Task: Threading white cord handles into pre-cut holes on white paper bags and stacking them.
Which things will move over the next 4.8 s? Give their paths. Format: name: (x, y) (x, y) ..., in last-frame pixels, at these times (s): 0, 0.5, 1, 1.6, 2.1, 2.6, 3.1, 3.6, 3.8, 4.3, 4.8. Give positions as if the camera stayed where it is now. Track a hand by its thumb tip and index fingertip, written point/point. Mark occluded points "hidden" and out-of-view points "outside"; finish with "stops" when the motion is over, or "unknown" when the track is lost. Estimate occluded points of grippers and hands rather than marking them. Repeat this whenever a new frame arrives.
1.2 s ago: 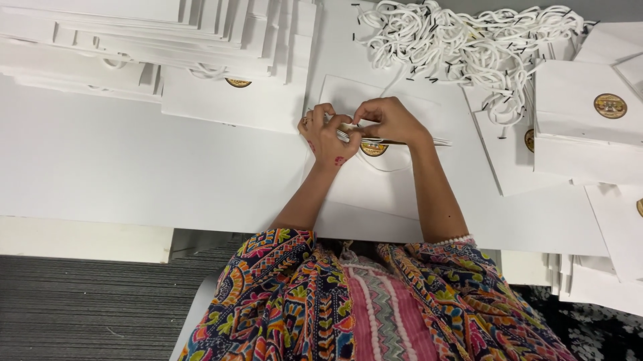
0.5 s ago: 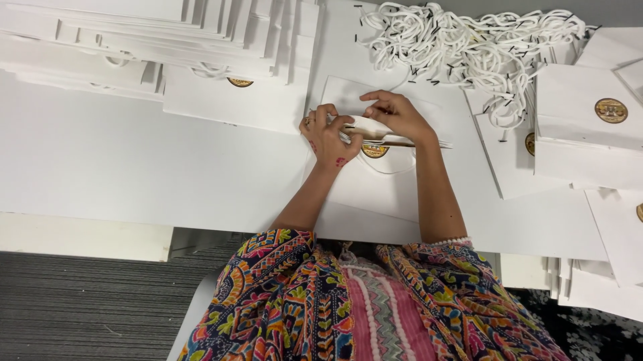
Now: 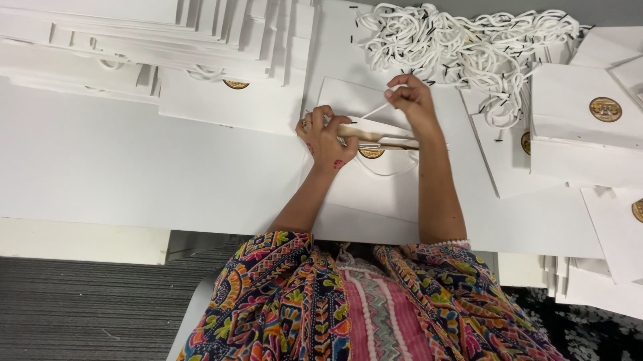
left hand: (350, 135)/(348, 123) (378, 148)/(388, 138) (381, 148)/(384, 142) (398, 151)/(407, 139) (396, 149)/(407, 139) (397, 150)/(408, 138) (402, 156)/(408, 140) stops
right hand: (391, 94)/(393, 86) (417, 94)/(423, 79) (408, 107)/(413, 111) (420, 118)/(424, 101) (421, 127)/(424, 101) (416, 134)/(413, 113) (421, 132)/(418, 109) (417, 143)/(410, 132) (416, 141)/(410, 132) (421, 115)/(421, 112) (425, 116)/(423, 108)

